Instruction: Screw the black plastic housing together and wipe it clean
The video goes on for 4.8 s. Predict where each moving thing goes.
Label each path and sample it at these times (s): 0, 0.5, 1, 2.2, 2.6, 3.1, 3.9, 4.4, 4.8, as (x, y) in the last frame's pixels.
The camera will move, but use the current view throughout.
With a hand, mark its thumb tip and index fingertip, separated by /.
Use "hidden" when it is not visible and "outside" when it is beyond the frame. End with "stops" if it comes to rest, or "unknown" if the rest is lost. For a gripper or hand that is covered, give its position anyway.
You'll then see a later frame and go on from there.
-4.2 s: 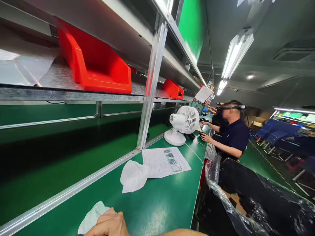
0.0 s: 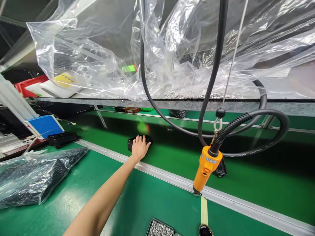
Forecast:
black plastic housing: (134, 144) (136, 142) (124, 155) (139, 228) (143, 233) outside outside outside outside
left hand: (150, 143)/(146, 137) (138, 138)/(134, 135) (121, 154)/(124, 150) outside/(145, 222) outside/(149, 226) outside/(151, 228) outside outside outside

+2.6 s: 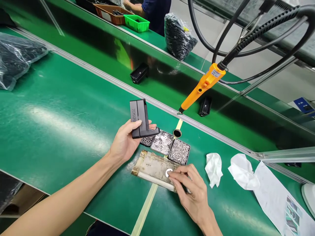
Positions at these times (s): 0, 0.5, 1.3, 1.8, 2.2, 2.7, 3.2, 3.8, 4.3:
black plastic housing: (141, 120) (142, 122) (155, 132) (179, 156) (198, 156) (191, 159) (177, 167) (170, 174) (170, 176)
left hand: (141, 121)/(145, 118) (141, 122)/(147, 119) (147, 124)/(162, 126) (179, 144)/(187, 135) (178, 144)/(185, 135) (177, 152)/(179, 138) (160, 172)/(166, 148) (153, 180)/(164, 154) (153, 180)/(165, 155)
right hand: (175, 179)/(170, 173) (175, 177)/(170, 172) (181, 173)/(178, 166) (185, 176)/(185, 167) (211, 172)/(197, 163) (204, 171)/(193, 161) (186, 183)/(198, 162) (183, 187)/(191, 169) (187, 189)/(188, 169)

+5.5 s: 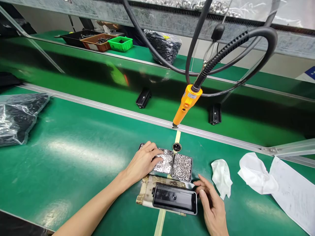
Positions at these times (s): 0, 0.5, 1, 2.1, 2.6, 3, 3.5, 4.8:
orange electric screwdriver: (186, 105) (186, 105) (186, 105) (186, 105) (186, 105) (186, 105) (185, 107) (232, 172)
left hand: (161, 158)/(163, 155) (163, 158)/(164, 160) (166, 195)/(171, 197) (140, 165)/(146, 161) (146, 157)/(147, 158) (145, 157)/(147, 158) (143, 156)/(145, 157) (167, 173)/(169, 166)
right hand: (202, 191)/(199, 178) (199, 189)/(196, 179) (200, 190)/(196, 180) (199, 190)/(195, 181) (199, 189)/(195, 180) (203, 177)/(199, 169) (178, 112)/(181, 104) (202, 155)/(191, 166)

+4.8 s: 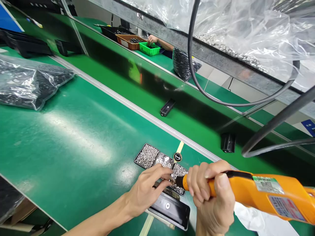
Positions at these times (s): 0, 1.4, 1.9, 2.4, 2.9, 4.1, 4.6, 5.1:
black plastic housing: (169, 208) (169, 208) (169, 208) (169, 208) (168, 208) (168, 208) (168, 208) (183, 190)
orange electric screwdriver: (256, 192) (201, 147) (206, 150) (204, 150) (255, 210) hidden (239, 173) (228, 139)
small silver screw: (170, 180) hidden hidden hidden (181, 195) hidden hidden hidden
left hand: (168, 179)/(173, 174) (161, 175)/(166, 173) (161, 174)/(166, 174) (161, 175)/(166, 175) (166, 207)/(169, 186) (162, 224)/(168, 201) (165, 227)/(173, 204) (194, 179)/(196, 183)
right hand: (220, 172)/(209, 179) (187, 139)/(190, 144) (194, 140)/(193, 146) (192, 141)/(192, 147) (239, 179)/(230, 187) unknown

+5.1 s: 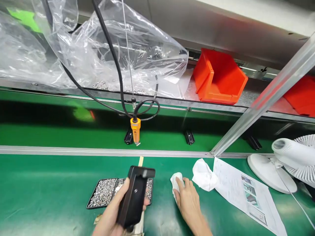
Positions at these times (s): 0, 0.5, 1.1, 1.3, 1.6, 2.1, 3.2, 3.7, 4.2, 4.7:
black plastic housing: (134, 196) (166, 196) (165, 198) (168, 198) (166, 193) (168, 198) (159, 196) (159, 201) (160, 202) (163, 202)
pale greenish-white wiping cloth: (177, 184) (167, 204) (167, 213) (172, 201) (191, 215) (175, 208) (164, 219) (180, 206) (167, 209) (171, 223)
left hand: (135, 180)/(145, 183) (160, 183)/(170, 184) (160, 186)/(169, 192) (161, 188)/(166, 190) (163, 187)/(165, 185) (154, 188)/(161, 183) (152, 184)/(164, 185) (155, 184)/(171, 186) (153, 188)/(165, 188) (152, 194)/(159, 189)
right hand: (177, 184)/(175, 179) (179, 211)/(174, 197) (171, 213)/(166, 210) (173, 210)/(167, 212) (191, 202)/(185, 201) (174, 208)/(169, 204) (166, 215)/(161, 221) (183, 198)/(181, 194) (165, 217)/(159, 217) (167, 214)/(166, 229)

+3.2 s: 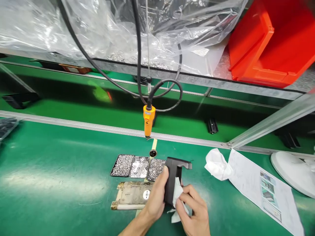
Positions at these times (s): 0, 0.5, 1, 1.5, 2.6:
black plastic housing: (174, 179) (174, 184) (174, 184) (176, 184) (167, 181)
pale greenish-white wiping cloth: (178, 199) (194, 192) (181, 192) (185, 204) (195, 164)
left hand: (168, 168)/(178, 170) (170, 168)/(186, 172) (168, 171)/(179, 172) (167, 175)/(173, 171) (167, 170)/(184, 172)
right hand: (180, 196)/(176, 201) (200, 186)/(196, 181) (179, 198)/(173, 197) (182, 196)/(179, 208) (194, 180)/(193, 173)

